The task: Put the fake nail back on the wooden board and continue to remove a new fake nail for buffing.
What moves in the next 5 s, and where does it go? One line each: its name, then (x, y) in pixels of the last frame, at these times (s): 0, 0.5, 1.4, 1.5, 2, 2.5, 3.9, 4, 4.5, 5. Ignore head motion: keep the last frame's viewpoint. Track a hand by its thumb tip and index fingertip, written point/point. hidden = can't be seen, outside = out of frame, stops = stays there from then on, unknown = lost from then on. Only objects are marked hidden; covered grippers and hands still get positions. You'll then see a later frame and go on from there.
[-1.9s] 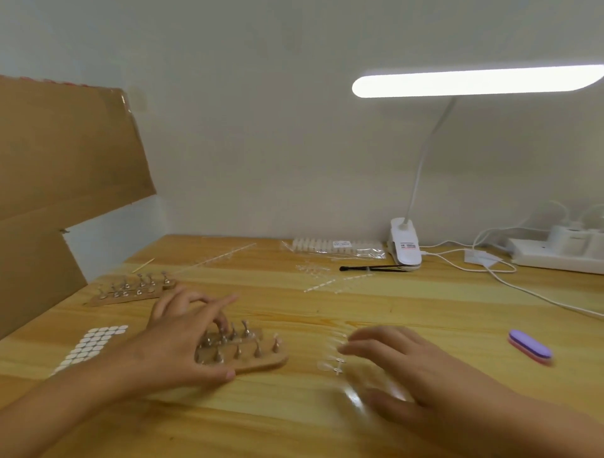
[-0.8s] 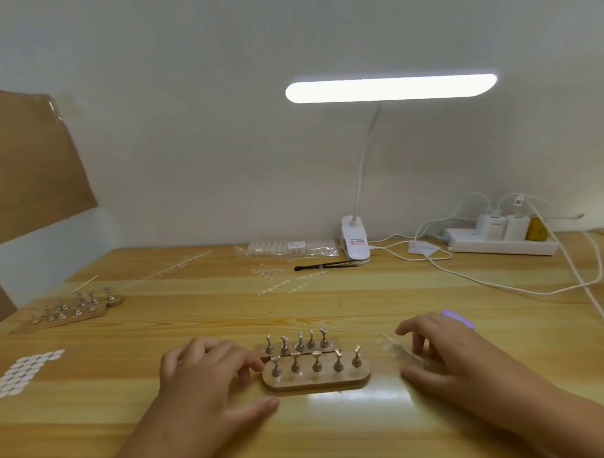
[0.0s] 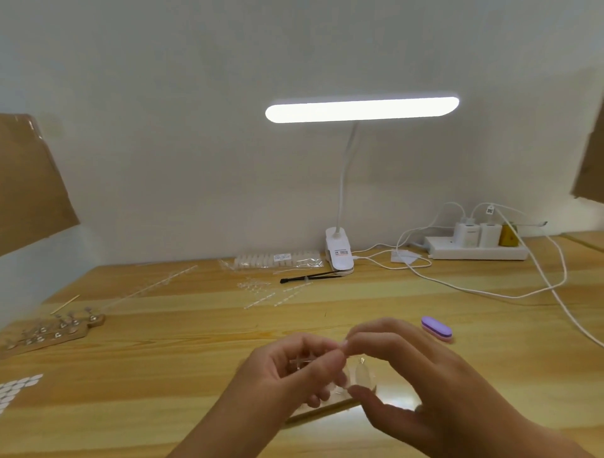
clear strip of fake nails: (342, 368) (305, 392) (316, 411) (314, 406) (286, 377) (206, 306) (215, 325) (231, 337) (316, 395) (320, 404)
clear fake nail: hidden (346, 392) (367, 393) (362, 384) (349, 389) (357, 366) stops
left hand: (348, 368)/(357, 364) (337, 404)/(333, 387) (333, 390)/(342, 409) (334, 390)/(341, 412) (303, 367)/(310, 381) (219, 297)/(220, 301) (223, 307)/(221, 313) (246, 311)/(244, 320) (322, 385)/(327, 388) (330, 393)/(330, 405)
right hand: (350, 395)/(336, 347) (352, 396)/(347, 389) (375, 383)/(362, 402) (371, 384)/(357, 388) (354, 399)/(334, 377) (365, 385)/(350, 356) (360, 375)/(352, 362) (358, 378)/(350, 359) (337, 396)/(332, 370) (335, 380)/(335, 376)

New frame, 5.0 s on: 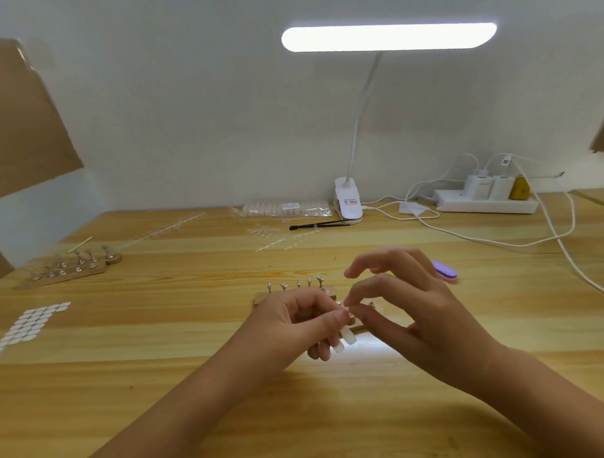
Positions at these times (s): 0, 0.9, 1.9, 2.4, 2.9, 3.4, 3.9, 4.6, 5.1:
clear strip of fake nails: (338, 323) (319, 311) (324, 319) (299, 288) (297, 280) (304, 285) (303, 285) (334, 303) (336, 306)
clear fake nail: (347, 310) (352, 292) (356, 290) (363, 293) (356, 298) (355, 299) (355, 299) hidden hidden
left hand: (348, 313)/(346, 325) (337, 301)/(355, 299) (342, 313)/(363, 295) (315, 281)/(311, 273) (306, 268)/(312, 268) (311, 281)/(322, 266) (310, 280)/(322, 265) (345, 309)/(339, 301) (337, 305)/(343, 300)
right hand: (353, 302)/(351, 300) (355, 299)/(354, 290) (362, 291)/(352, 283) (366, 302)/(364, 291) (359, 307)/(353, 269) (362, 308)/(357, 300) (359, 313)/(358, 303) (346, 313)/(339, 300) (353, 303)/(348, 300)

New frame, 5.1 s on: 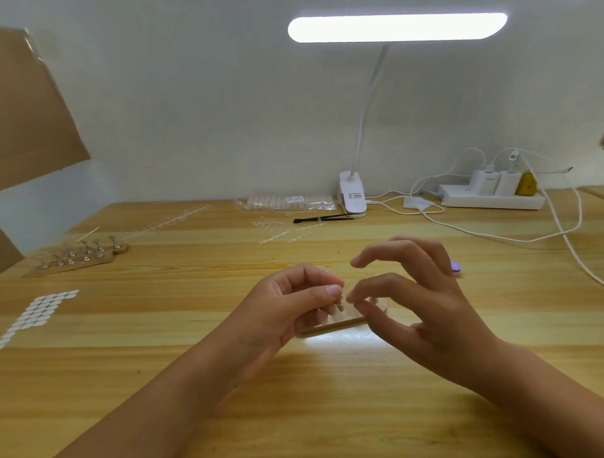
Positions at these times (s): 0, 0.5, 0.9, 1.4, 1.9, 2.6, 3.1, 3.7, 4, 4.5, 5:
clear strip of fake nails: (340, 296) (343, 303) (346, 319) (332, 279) (322, 276) (266, 249) (273, 257) (274, 260) (283, 265) (334, 297) (344, 294)
clear fake nail: hidden hidden (353, 314) (372, 293) (371, 278) (341, 291) stops
left hand: (341, 295)/(347, 289) (343, 300)/(350, 297) (360, 310)/(361, 309) (337, 288)/(344, 285) (332, 282)/(333, 279) (272, 243)/(274, 244) (280, 247)/(279, 249) (283, 248)/(282, 250) (292, 251)/(289, 247) (338, 286)/(341, 280) (352, 289)/(350, 300)
right hand: (357, 293)/(352, 291) (359, 317)/(349, 306) (355, 303)/(346, 298) (369, 284)/(368, 281) (371, 285)/(363, 274) (343, 296)/(337, 285) (340, 301)/(337, 291) (339, 303)/(337, 296) (342, 288)/(337, 255) (341, 307)/(338, 290) (357, 289)/(353, 282)

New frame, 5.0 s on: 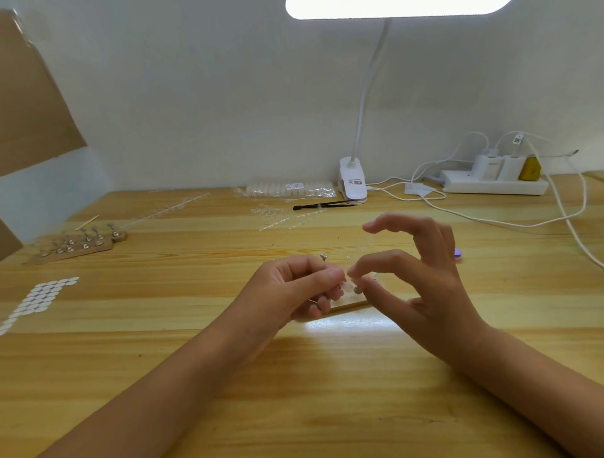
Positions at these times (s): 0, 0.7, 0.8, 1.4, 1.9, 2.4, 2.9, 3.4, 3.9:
clear strip of fake nails: (343, 278) (339, 280) (340, 287) (338, 272) (327, 258) (290, 233) (294, 234) (295, 237) (316, 243)
clear fake nail: hidden hidden (344, 286) (355, 274) (350, 263) (334, 261) (319, 280) stops
left hand: (351, 272)/(349, 283) (341, 279)/(334, 288) (348, 290)/(341, 297) (342, 267)/(347, 278) (329, 249)/(336, 260) (292, 230)/(307, 241) (296, 234)/(308, 247) (297, 236)/(309, 248) (316, 243)/(321, 258)
right hand: (356, 272)/(353, 265) (351, 279)/(344, 272) (350, 280)/(345, 275) (360, 273)/(355, 265) (355, 270)/(348, 260) (338, 269)/(329, 259) (320, 283)/(317, 277) (319, 284)/(317, 280) (325, 275)/(325, 268)

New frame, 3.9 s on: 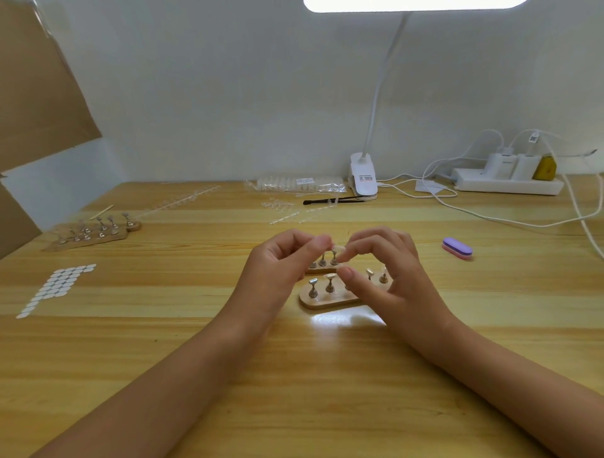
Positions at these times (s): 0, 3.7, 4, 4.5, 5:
clear strip of fake nails: (330, 236) (284, 241) stops
clear fake nail: hidden (367, 249) (334, 239) (311, 257) (313, 276)
left hand: (330, 236)/(334, 252) (351, 223)/(366, 221) (326, 237)/(331, 242) (310, 254)/(314, 263) (314, 285)/(310, 276)
right hand: (338, 268)/(338, 261) (367, 250)/(365, 255) (341, 239)/(336, 241) (306, 262)/(311, 254) (314, 281)/(316, 273)

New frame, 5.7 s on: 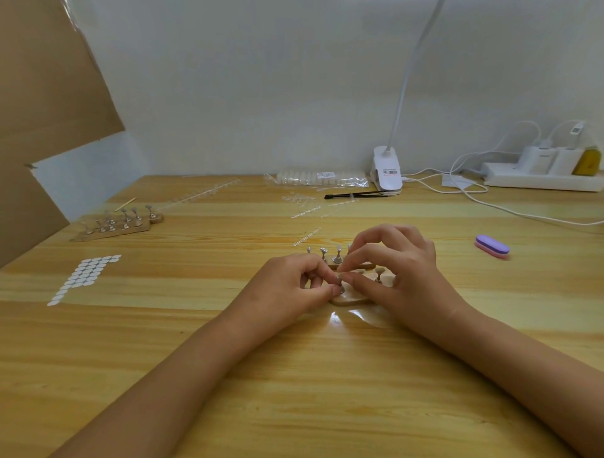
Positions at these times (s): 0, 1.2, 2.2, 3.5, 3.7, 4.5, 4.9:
rounded wooden nail stand board: (361, 293) (375, 290) (393, 304) (391, 313) stops
purple and pink nail buffer: (492, 246) (492, 246) (478, 225) (395, 274) (392, 289) (393, 276) (391, 280)
clear fake nail: (402, 267) (402, 267) (414, 273) hidden hidden hidden hidden
clear fake nail: (379, 270) (379, 270) (399, 282) hidden hidden hidden hidden
clear fake nail: (362, 270) (362, 270) (386, 292) hidden hidden hidden hidden
clear fake nail: (339, 275) (340, 276) (362, 297) (382, 269) (384, 272) stops
small metal nail holder: (339, 287) (340, 285) (364, 306) (376, 276) stops
left hand: (340, 288)/(340, 287) (344, 287)/(339, 287) (377, 307)/(369, 303) (382, 286)/(383, 281) (383, 288)/(387, 282) (382, 285)/(379, 281) (380, 288)/(378, 284)
right hand: (341, 280)/(341, 274) (490, 221)/(488, 209) (480, 229)/(476, 206) (399, 274)/(386, 258) (395, 284)/(385, 270) (397, 268)/(386, 257) (400, 273)/(386, 262)

